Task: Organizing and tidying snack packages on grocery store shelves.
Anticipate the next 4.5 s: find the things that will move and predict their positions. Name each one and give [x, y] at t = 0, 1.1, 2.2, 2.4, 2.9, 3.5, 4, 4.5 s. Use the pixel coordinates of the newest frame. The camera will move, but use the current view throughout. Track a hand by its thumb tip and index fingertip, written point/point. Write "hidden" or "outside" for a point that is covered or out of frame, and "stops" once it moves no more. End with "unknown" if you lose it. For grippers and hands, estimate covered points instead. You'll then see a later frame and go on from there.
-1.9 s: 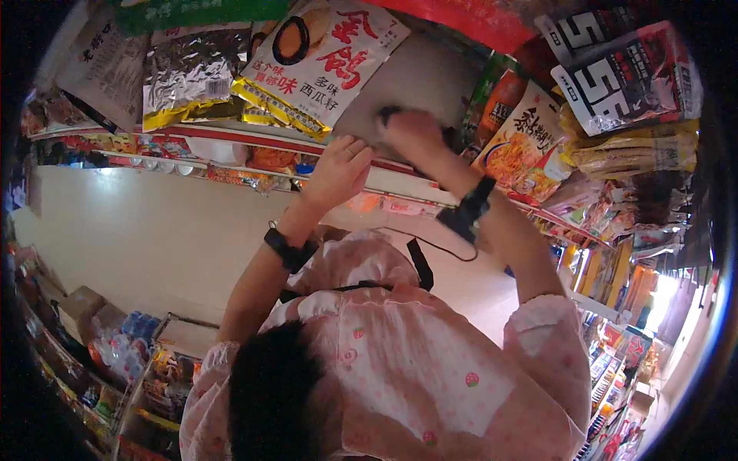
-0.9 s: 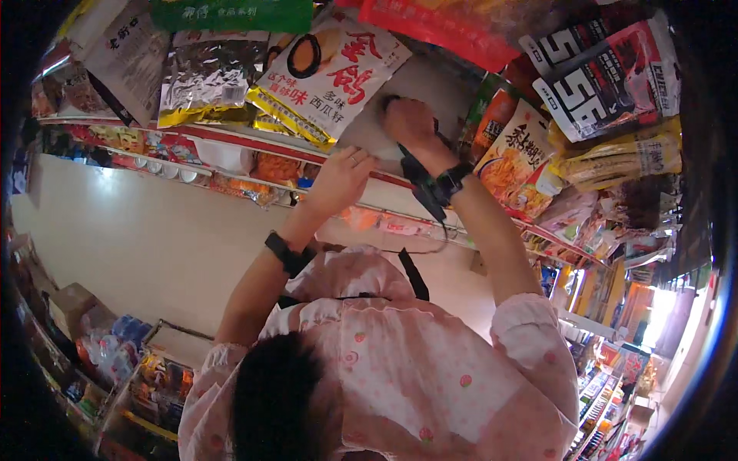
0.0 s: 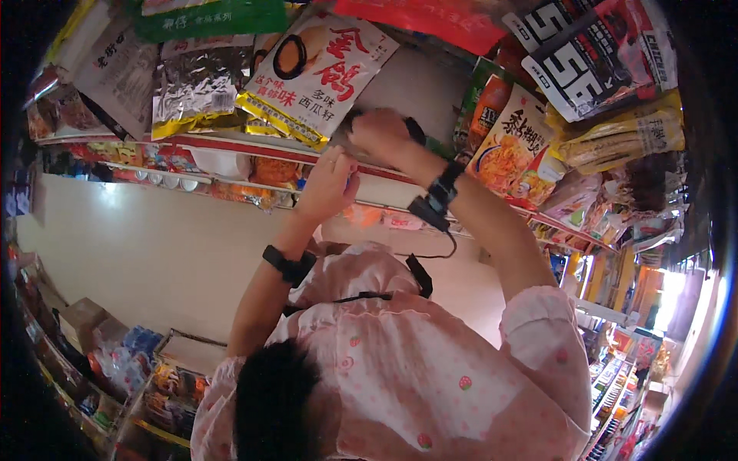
dark gray and green cleaning cloth: [398, 129] [418, 111] [418, 117] [398, 134] [391, 132] [382, 148] [383, 149] [377, 145]
left hand: [353, 175]/[351, 166] [360, 175]/[360, 164] [365, 180]/[360, 172] [359, 180]/[354, 174] [324, 174]/[322, 170] [326, 172]/[327, 164] [325, 170]/[324, 165] [330, 165]/[327, 163]
right hand: [356, 134]/[366, 134] [388, 69]/[395, 66] [395, 91]/[408, 98] [370, 138]/[387, 141] [371, 146]/[388, 146] [364, 155]/[373, 149] [365, 158]/[379, 153] [360, 152]/[375, 147]

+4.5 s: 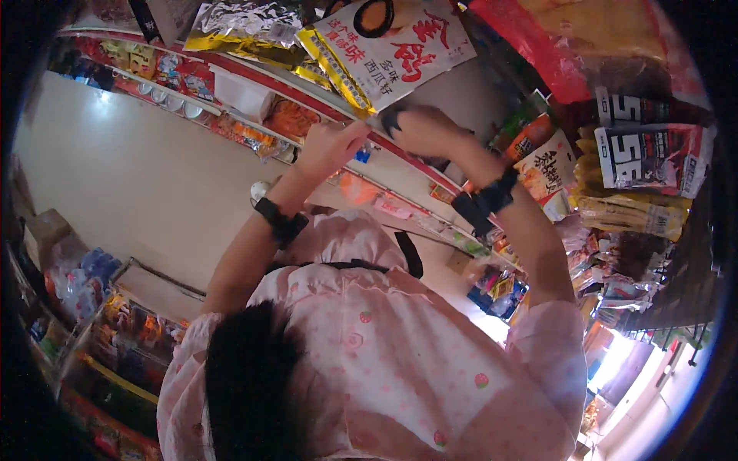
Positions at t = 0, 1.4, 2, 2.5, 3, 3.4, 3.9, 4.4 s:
dark gray and green cleaning cloth: [415, 133] [419, 131] [410, 132] [451, 153] [457, 145] [454, 137] [443, 139] [461, 186]
left hand: [363, 135]/[362, 133] [358, 135]/[358, 132] [360, 135]/[356, 133] [369, 140]/[369, 134] [381, 145]/[378, 141] stops
right hand: [397, 133]/[411, 132] [399, 138]/[409, 138] [396, 139]/[406, 133] [429, 157]/[441, 159] [440, 120]/[449, 122] [434, 113]/[444, 117] [403, 140]/[415, 144] [463, 154]/[467, 155]

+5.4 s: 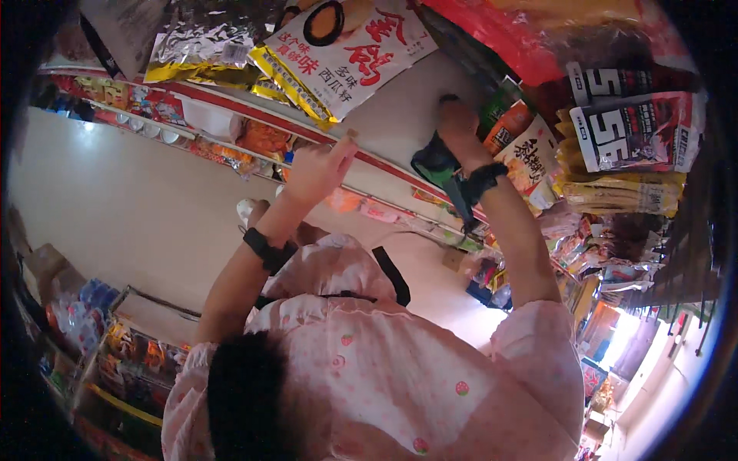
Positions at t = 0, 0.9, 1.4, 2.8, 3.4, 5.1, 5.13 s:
dark gray and green cleaning cloth: [438, 148] [429, 160] [432, 163] [445, 139] [451, 132] [441, 134] [441, 134]
right hand: [443, 117]/[444, 117] [431, 138]/[435, 135] [440, 142]/[440, 135] [450, 105]/[449, 97] [450, 85]/[449, 83] [433, 99]/[432, 99] [433, 99]/[432, 99]

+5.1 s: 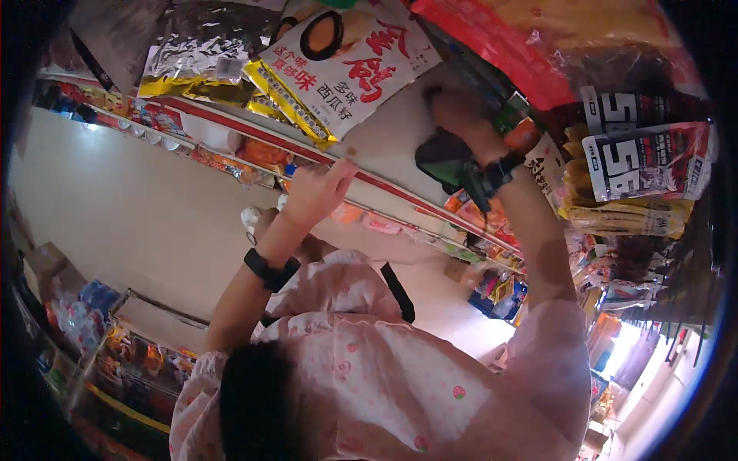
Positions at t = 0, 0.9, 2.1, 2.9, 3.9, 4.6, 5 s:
dark gray and green cleaning cloth: [444, 148] [442, 149] [423, 139] [426, 165] [433, 200] [396, 170] [414, 159]
left hand: [348, 172]/[346, 169] [349, 171]/[345, 171] [347, 173]/[344, 171] [347, 170]/[345, 168] [383, 212]/[397, 191] [367, 184]/[376, 160] [404, 168]/[423, 153]
right hand: [436, 112]/[435, 111] [437, 119]/[438, 117] [413, 133]/[415, 133] [426, 161]/[433, 166] [418, 227]/[437, 210] [378, 256]/[383, 228] [416, 283]/[424, 268]

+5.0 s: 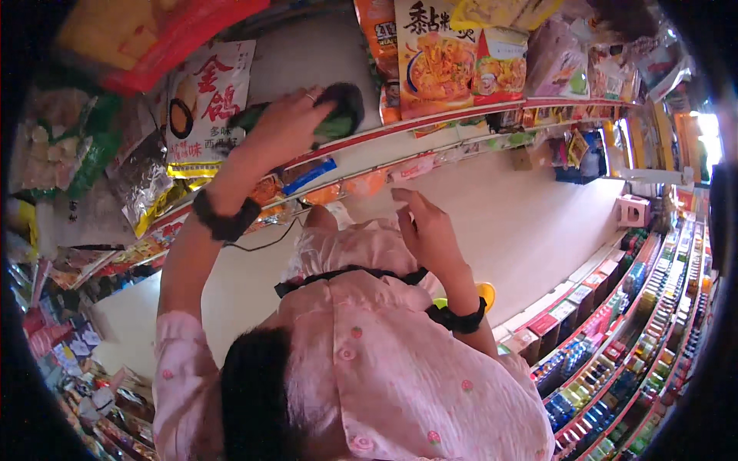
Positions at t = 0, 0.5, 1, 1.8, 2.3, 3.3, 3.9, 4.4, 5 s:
dark gray and green cleaning cloth: [317, 118] [331, 116] [335, 115] [314, 122] [314, 93] [317, 98] [303, 106] [299, 92] [295, 116]
left hand: [316, 131]/[321, 106] [340, 144]/[350, 121] [343, 137]/[356, 119] [315, 141]/[326, 122] [314, 109]/[322, 98] [332, 110]/[338, 105] [312, 116]/[318, 110] [311, 101]/[311, 95] [309, 131]/[312, 121]
right hand: [407, 214]/[401, 196] [404, 229]/[402, 208] [397, 217]/[394, 198] [395, 216]/[391, 201] [395, 211]/[391, 194] [395, 204]/[390, 184] [396, 207]/[390, 185] [388, 206]/[380, 184] [390, 203]/[383, 177]

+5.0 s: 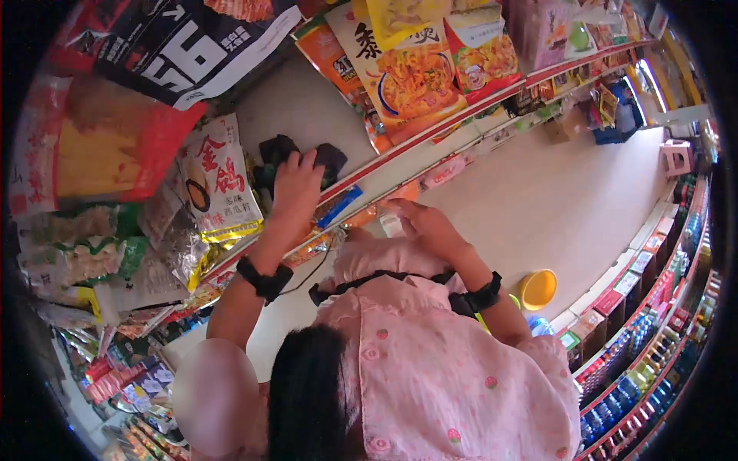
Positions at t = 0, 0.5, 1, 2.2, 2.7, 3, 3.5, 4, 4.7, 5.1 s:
dark gray and green cleaning cloth: [297, 164] [276, 120] [269, 113] [291, 154] [295, 143] [293, 149] [292, 148] [291, 153] [298, 151] [300, 153]
left hand: [314, 174]/[315, 163] [280, 117]/[276, 113] [313, 84]/[301, 80] [302, 182]/[313, 171] [319, 143]/[314, 130] [311, 149]/[309, 137] [312, 152]/[309, 139] [323, 166]/[321, 151] [337, 159]/[330, 147] [341, 165]/[335, 148]
right hand: [408, 224]/[395, 200] [411, 229]/[403, 209] [424, 241]/[420, 228] [413, 241]/[408, 227] [424, 243]/[419, 231] [425, 241]/[420, 231] [390, 199]/[374, 178] [369, 171]/[368, 166] [369, 169]/[370, 163] [370, 163]/[371, 161]

